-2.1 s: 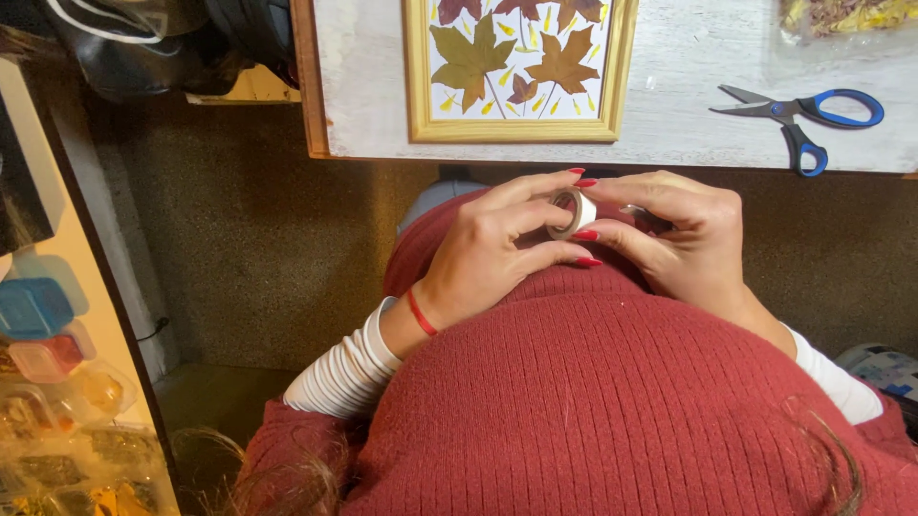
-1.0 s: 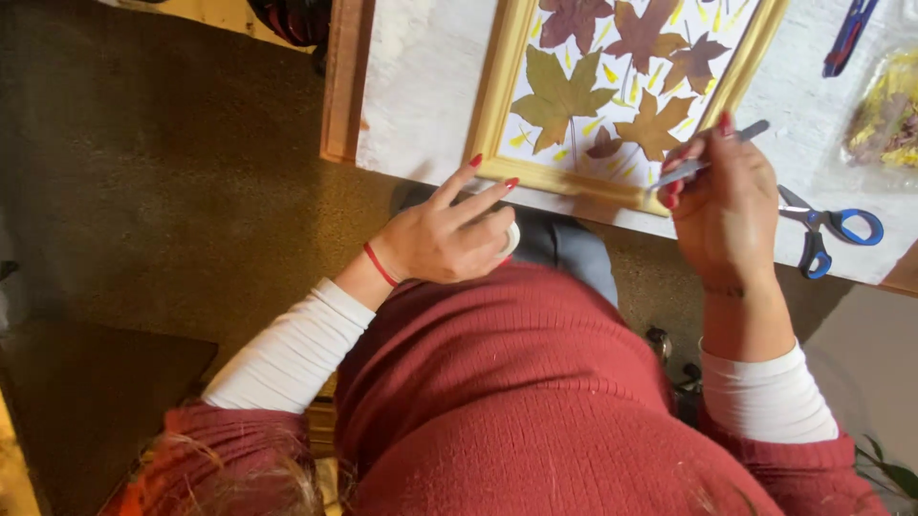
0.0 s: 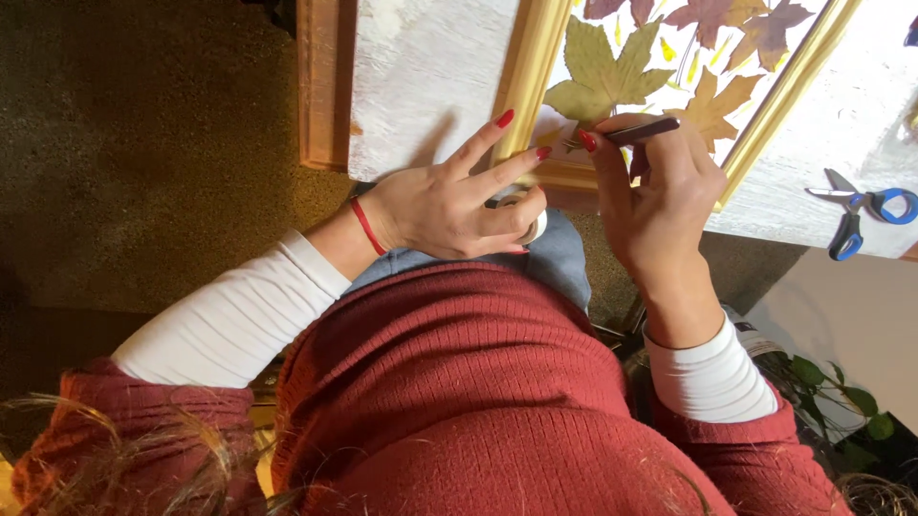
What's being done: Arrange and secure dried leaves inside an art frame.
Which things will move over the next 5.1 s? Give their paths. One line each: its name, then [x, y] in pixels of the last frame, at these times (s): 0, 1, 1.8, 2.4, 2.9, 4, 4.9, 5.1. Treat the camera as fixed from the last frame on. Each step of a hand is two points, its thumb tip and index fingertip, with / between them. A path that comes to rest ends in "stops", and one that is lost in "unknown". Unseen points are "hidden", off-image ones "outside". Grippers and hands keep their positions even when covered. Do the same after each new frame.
small white tape roll: [532, 226] [539, 220] [535, 205] [615, 253] [628, 215] [709, 330] [722, 342] [721, 341]
metal tweezers: [627, 135] [742, 140] [917, 136] outside outside [770, 340] [797, 358] [781, 378]
left hand: [525, 255]/[522, 209] [530, 257]/[539, 203] [530, 229]/[505, 203] [609, 278]/[614, 262] [624, 247]/[642, 227] [698, 357]/[737, 310] [677, 338]/[766, 356] [671, 331]/[769, 348]
right hand: [597, 132]/[612, 133] [706, 134]/[709, 148] [896, 120]/[890, 122] outside outside [692, 335]/[745, 301] [729, 349]/[753, 351] [736, 345]/[771, 352]

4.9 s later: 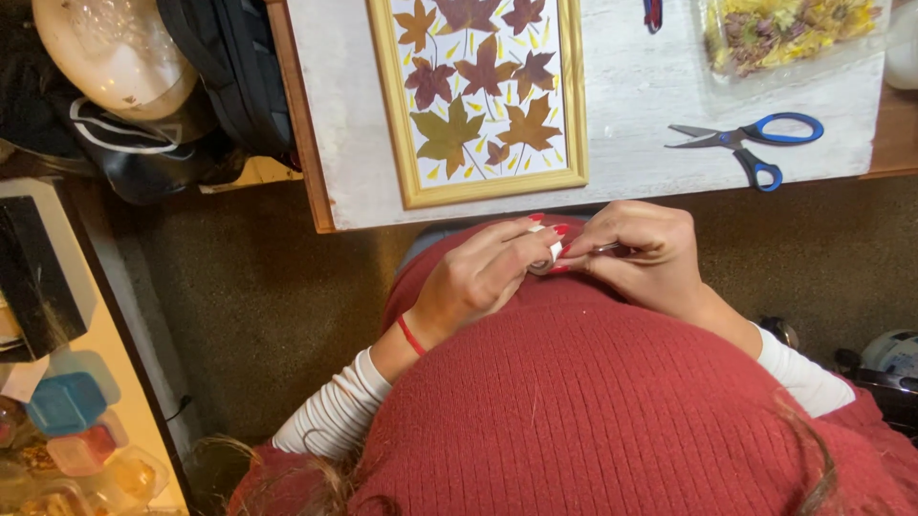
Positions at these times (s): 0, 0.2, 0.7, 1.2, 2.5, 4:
small white tape roll: [545, 251] [541, 250] [541, 247] [539, 247] [546, 231] [537, 231]
metal tweezers: [614, 248] [604, 264] [606, 251] [595, 261] [617, 221] [599, 207]
left hand: [525, 261]/[546, 240] [522, 259]/[547, 235] [522, 257]/[542, 229] [520, 254]/[541, 221] [532, 248]/[551, 227] [517, 238]/[536, 218]
right hand: [569, 260]/[573, 251] [569, 254]/[573, 244] [557, 252]/[573, 239] [558, 247]/[565, 242] [581, 239]/[570, 225] [564, 237]/[546, 220]

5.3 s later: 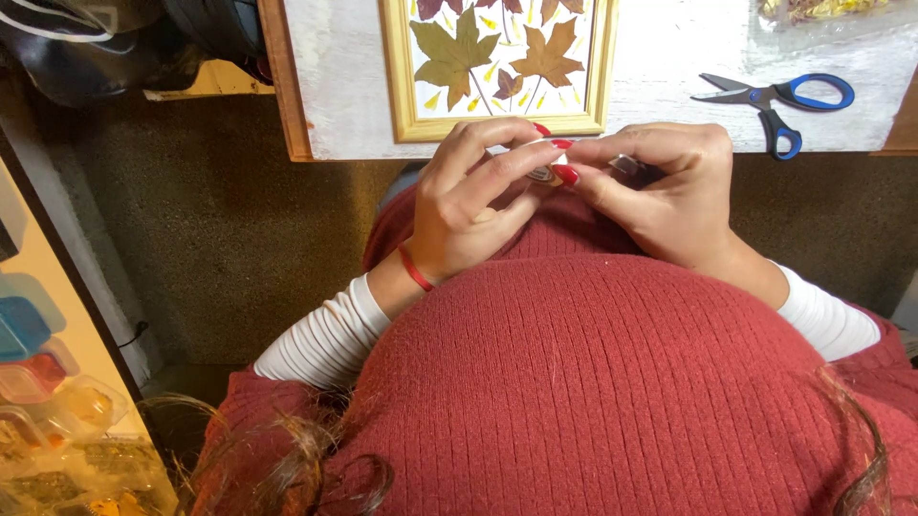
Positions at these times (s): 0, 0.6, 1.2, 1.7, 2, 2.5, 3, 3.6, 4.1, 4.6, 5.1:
small white tape roll: [548, 168] [545, 172] [551, 176] [554, 169] [549, 170] [543, 176] [567, 185] [570, 175] [572, 172] [569, 187] [574, 183]
metal tweezers: [625, 166] [620, 179] [628, 155] [623, 151] [666, 23] [653, 47] stops
blue-handled scissors: [772, 99] [772, 99] [772, 99] [772, 99] [772, 99] [772, 99] [775, 94] [778, 98] [714, 171] [684, 176] [684, 175]
left hand: [536, 179]/[552, 143] [536, 180]/[555, 143] [550, 197]/[560, 149] [554, 205]/[573, 154] [555, 204]/[569, 142] [542, 208]/[554, 148] [558, 207]/[581, 161] [564, 206]/[584, 145] [564, 204]/[584, 146] [562, 207]/[585, 160] [566, 214]/[590, 158]
right hand: [576, 165]/[574, 145] [579, 168]/[576, 151] [594, 158]/[586, 149] [571, 172]/[589, 155] [668, 49]/[668, 21] [680, 53]/[690, 34] [811, 128]/[808, 103] [776, 148]/[815, 94] [763, 228]/[744, 142] [756, 216]/[718, 146] [747, 215]/[708, 154]

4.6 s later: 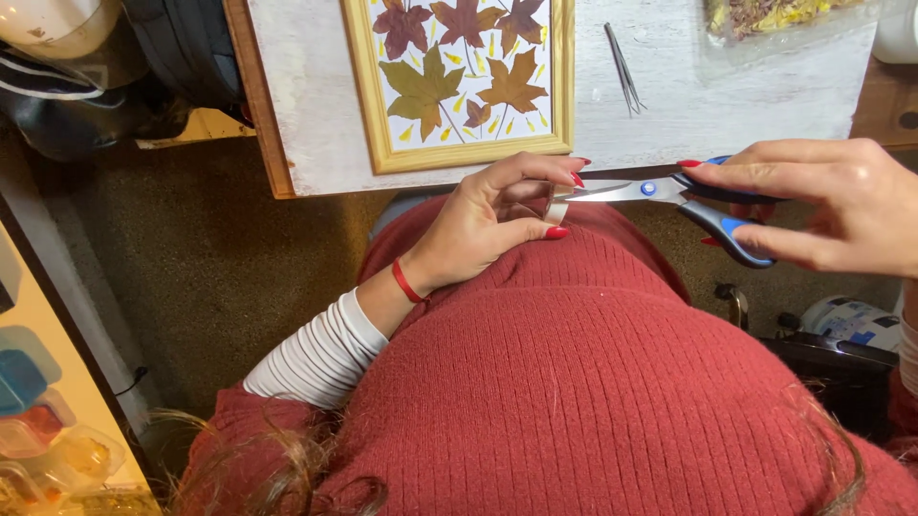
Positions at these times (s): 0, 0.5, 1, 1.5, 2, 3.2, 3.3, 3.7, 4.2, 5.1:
small white tape roll: [556, 211] [561, 207] [583, 173] [672, 162] [757, 152] hidden hidden hidden hidden hidden
blue-handled scissors: [667, 193] [667, 192] [746, 147] [750, 124] [785, 130] stops
small cut piece of tape: hidden hidden [659, 118] [690, 96] hidden [660, 53] [656, 54] [655, 52] [647, 49] hidden
left hand: [551, 230]/[569, 186] [556, 236]/[574, 183] [580, 204]/[585, 102] [673, 158]/[745, 115] [720, 146]/[739, 123] [631, 133]/[646, 87] [627, 133]/[647, 88] [632, 132]/[648, 87] [617, 126]/[635, 82] [638, 148]/[659, 119]
right hand: [742, 227]/[699, 162] [733, 226]/[689, 170] [766, 212]/[761, 136] [766, 170]/[785, 108] [785, 173]/[801, 145] [668, 113]/[696, 63] [677, 107]/[689, 68] [675, 103]/[688, 63] [660, 102]/[678, 50] [674, 139]/[639, 129]

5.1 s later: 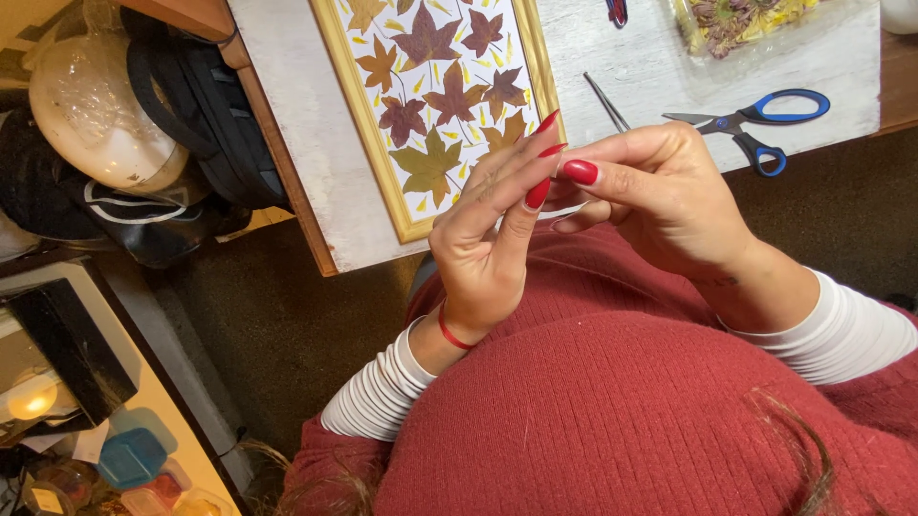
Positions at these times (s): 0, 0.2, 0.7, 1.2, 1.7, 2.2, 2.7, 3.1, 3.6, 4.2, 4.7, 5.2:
left hand: [542, 189]/[554, 164] [544, 189]/[555, 164] [539, 187]/[556, 163] [544, 186]/[564, 166] [539, 179]/[560, 162] stops

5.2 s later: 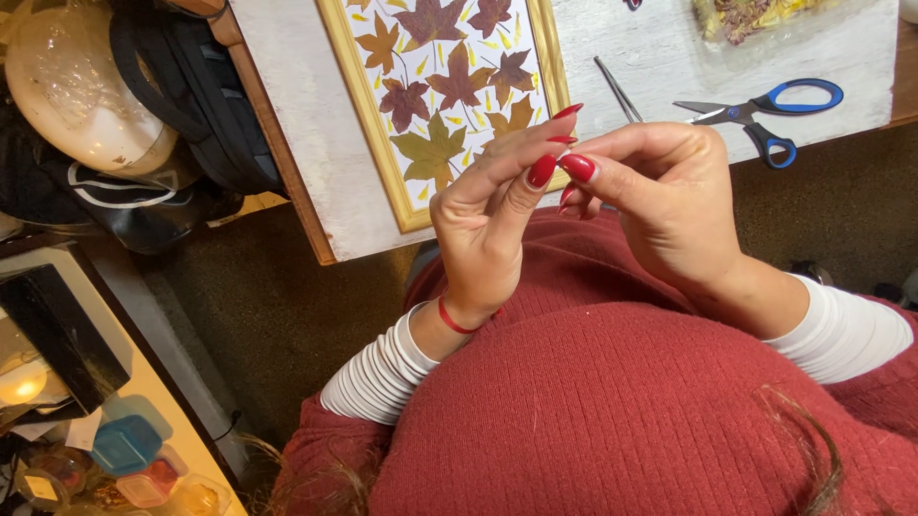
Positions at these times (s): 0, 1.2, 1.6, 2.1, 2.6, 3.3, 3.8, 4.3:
left hand: [543, 172]/[562, 157] [553, 174]/[567, 155] [561, 178]/[571, 160] [476, 150]/[497, 126] [456, 134]/[509, 91] [460, 183]/[511, 123] [510, 244]/[541, 153] [508, 245]/[546, 154]
right hand: [585, 164]/[572, 159] [597, 163]/[579, 160] [601, 160]/[589, 161] [634, 125]/[637, 116] [621, 98]/[629, 94] [628, 104]/[621, 102] [627, 100]/[626, 98] [616, 97]/[617, 99]

